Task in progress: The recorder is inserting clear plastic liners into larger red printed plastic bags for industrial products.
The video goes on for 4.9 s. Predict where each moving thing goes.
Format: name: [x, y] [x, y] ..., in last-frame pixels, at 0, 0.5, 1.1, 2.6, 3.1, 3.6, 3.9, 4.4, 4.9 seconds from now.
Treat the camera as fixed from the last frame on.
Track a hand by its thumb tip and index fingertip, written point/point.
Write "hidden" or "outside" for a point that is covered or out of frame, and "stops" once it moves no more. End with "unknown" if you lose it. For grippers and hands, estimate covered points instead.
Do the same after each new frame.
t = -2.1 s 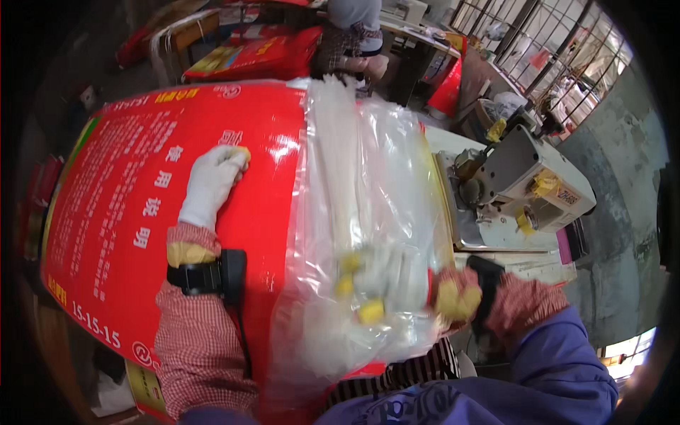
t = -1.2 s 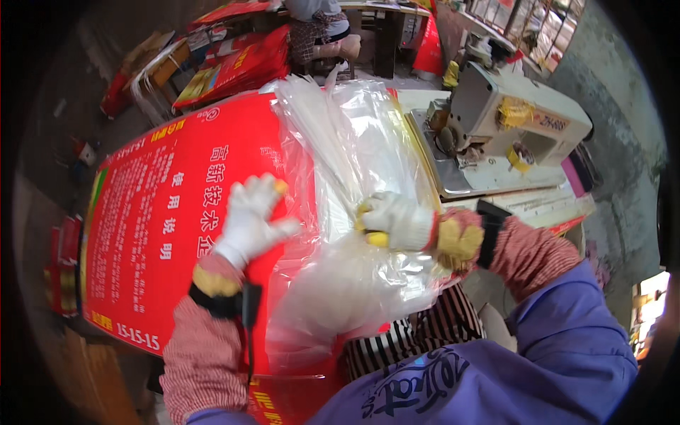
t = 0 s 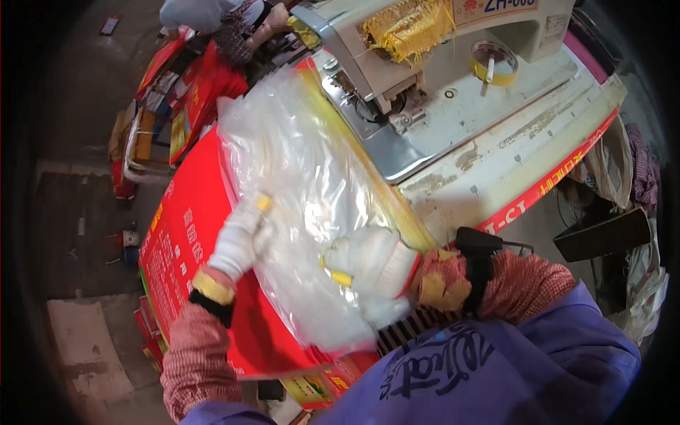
red printed plastic bag: [197, 244] [197, 244] [197, 244] [197, 244] [197, 244] [197, 244] [197, 244] [197, 244] [189, 273]
clear plastic liner: [303, 218] [303, 216] [305, 210] [287, 228] [296, 246] [298, 241] [282, 248] [276, 258] [282, 270]
left hand: [277, 225]/[277, 204] [305, 286]/[307, 248] [284, 158]/[264, 130] [253, 208]/[255, 210] [274, 264]/[273, 264] [262, 221]/[261, 216] [232, 232]/[230, 245] [209, 222]/[204, 221] [240, 342]/[236, 342]
right hand: [352, 277]/[346, 266] [344, 259]/[337, 248] [334, 268]/[329, 258] [336, 266]/[326, 249] [339, 255]/[331, 244] [266, 205]/[282, 194] [271, 188]/[280, 182] [267, 261]/[262, 247] [230, 227]/[233, 220]

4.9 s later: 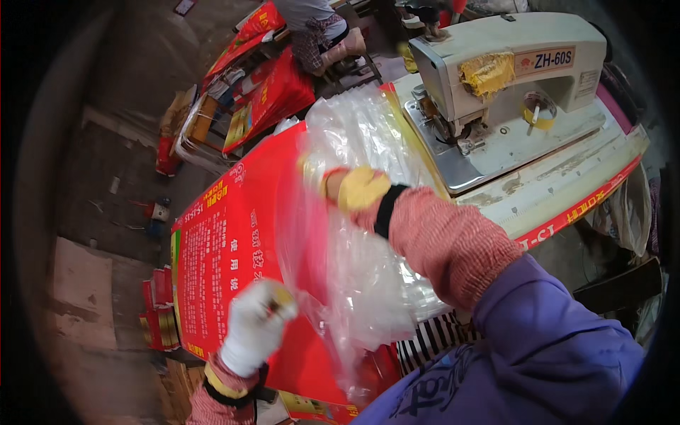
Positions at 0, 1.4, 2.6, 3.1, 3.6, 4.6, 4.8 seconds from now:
red printed plastic bag: [234, 255] [265, 273] [317, 305] [413, 294] [407, 292] [359, 173] [327, 272]
clear plastic liner: [324, 266] [299, 248] [356, 251] [447, 232] [436, 230] [427, 214] [405, 220]
left hand: [276, 319]/[274, 316] [231, 65]/[227, 70] [277, 56]/[272, 58] [389, 148]/[396, 143] [393, 159]/[398, 157] [491, 286]/[501, 246] [517, 236]/[488, 247]
right hand: [279, 225]/[281, 219] [407, 301]/[411, 308] [383, 273]/[387, 264] [513, 298]/[505, 286] [517, 314]/[513, 306] [432, 177]/[422, 177] [421, 179]/[419, 174]

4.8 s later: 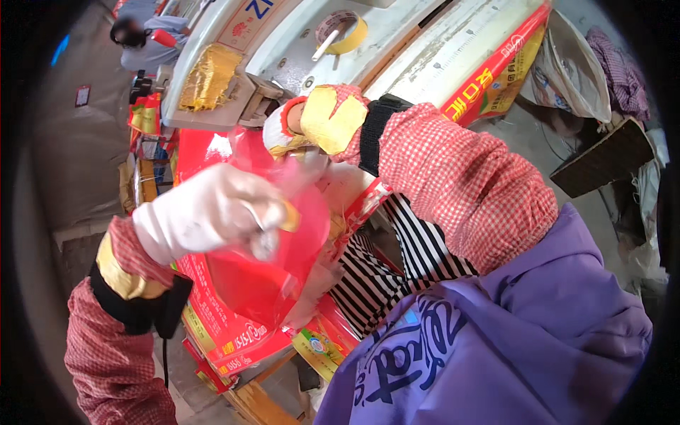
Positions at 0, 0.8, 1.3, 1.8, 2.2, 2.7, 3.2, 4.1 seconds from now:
red printed plastic bag: [239, 271] [228, 243] [211, 203] [207, 213] [199, 212] [194, 190] [214, 151] [141, 227]
clear plastic liner: [292, 197] [277, 225] [255, 180] [253, 170] [236, 203] [229, 181] [271, 136] [255, 266]
left hand: [288, 223]/[285, 234] [323, 363]/[317, 355] [311, 312]/[285, 291] [335, 289]/[323, 279] [226, 335]/[214, 331] [262, 321]/[230, 308] [356, 261]/[359, 241] [215, 162]/[218, 162]
right hand: [290, 153]/[289, 148] [292, 178]/[289, 157] [310, 160]/[312, 159] [303, 166]/[296, 173] [326, 137]/[323, 141] [318, 168]/[315, 175] [336, 117]/[341, 121] [238, 206]/[234, 182]

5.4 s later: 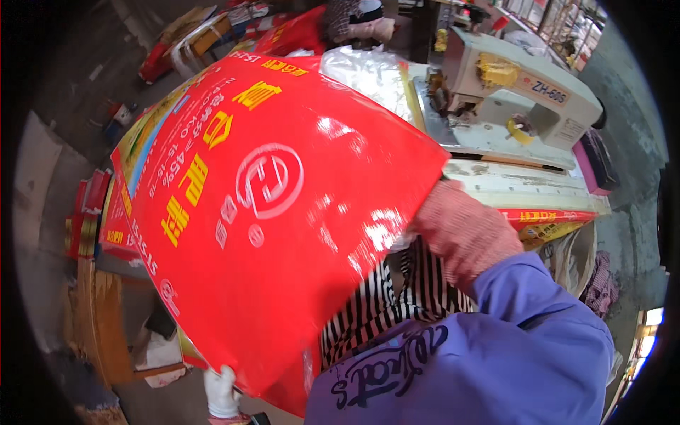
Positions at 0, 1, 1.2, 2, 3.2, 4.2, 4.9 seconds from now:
red printed plastic bag: [260, 202] [222, 321] [223, 335] [260, 344] [273, 342] stops
red printed plastic bag: [212, 170] [212, 170] [212, 170] [212, 170] [212, 170] [201, 156] [215, 186]
clear plastic liner: hidden hidden hidden [355, 158] [331, 180] [286, 192] [304, 168]
left hand: [237, 366]/[229, 349] [245, 417]/[247, 414] [278, 409]/[285, 412] [255, 375]/[243, 378] [318, 187]/[314, 182] [261, 213]/[263, 208] [324, 91]/[330, 87]
right hand: [402, 182]/[394, 170] [271, 274]/[294, 269] [286, 279]/[297, 270] [312, 276]/[308, 277] [325, 129]/[322, 146] [282, 186]/[283, 181] [262, 145]/[270, 115]

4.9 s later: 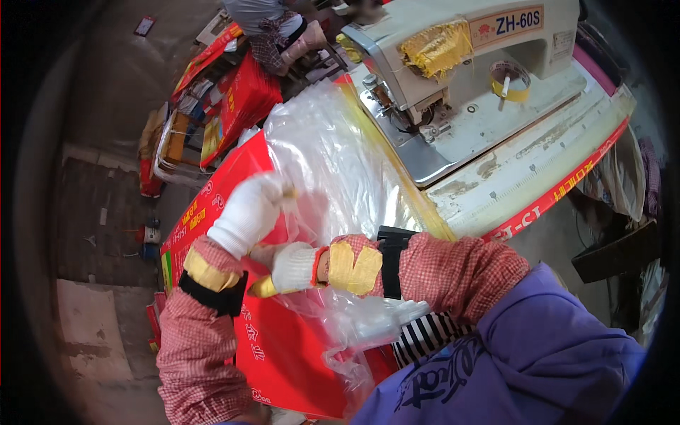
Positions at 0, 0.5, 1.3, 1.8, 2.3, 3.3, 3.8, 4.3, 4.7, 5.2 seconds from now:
red printed plastic bag: [255, 297] [262, 286] [282, 271] [284, 315] [361, 321] [346, 281] [326, 287] [282, 248] [294, 226] [297, 215]
clear plastic liner: [313, 260] [289, 252] [342, 256] [318, 300] [405, 248] [358, 185] [389, 218] [354, 200] [365, 226] [397, 237]
left hand: [277, 197]/[279, 189] [229, 128]/[228, 134] [223, 66]/[219, 70] [236, 63]/[230, 64] [364, 123]/[370, 110] [327, 64]/[324, 58] [463, 122]/[450, 109] [500, 236]/[484, 236] [422, 415]/[374, 409] [467, 387]/[454, 372]
right hand: [258, 291]/[251, 245] [311, 280]/[305, 270] [409, 259]/[405, 204] [355, 290]/[353, 268] [491, 284]/[482, 269] [439, 200]/[435, 191] [432, 166]/[428, 165] [414, 161]/[414, 157] [443, 211]/[444, 201] [449, 225]/[446, 202]

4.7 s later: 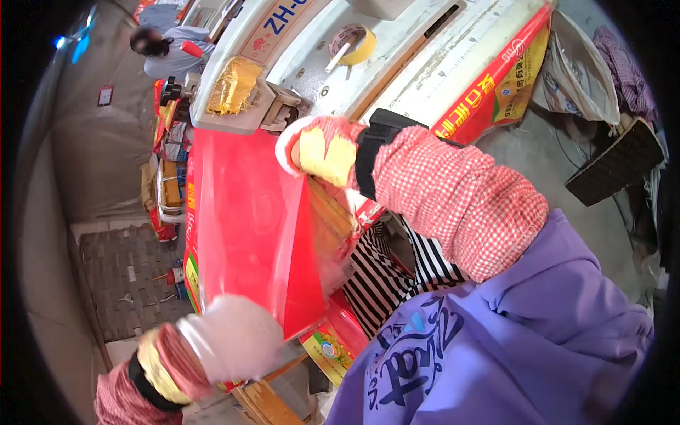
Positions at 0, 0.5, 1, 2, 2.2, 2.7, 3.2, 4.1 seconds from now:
red printed plastic bag: [250, 234] [244, 236] [238, 194] [214, 198] [225, 215] [196, 212] [215, 217] [208, 208]
clear plastic liner: [271, 223] [290, 231] [288, 160] [254, 183] [263, 191] [238, 189] [242, 201] [241, 174]
left hand: [289, 359]/[251, 348] [344, 343]/[329, 328] [332, 290]/[317, 276] [267, 272]/[265, 271] [340, 297]/[338, 289] [277, 286]/[275, 282] [349, 316]/[331, 310] [335, 239]/[324, 239]
right hand: [338, 188]/[339, 179] [300, 209]/[305, 189] [312, 184]/[313, 187] [305, 227]/[286, 223] [305, 205]/[285, 204] [291, 197]/[294, 195] [296, 173]/[296, 168] [297, 177]/[302, 168]

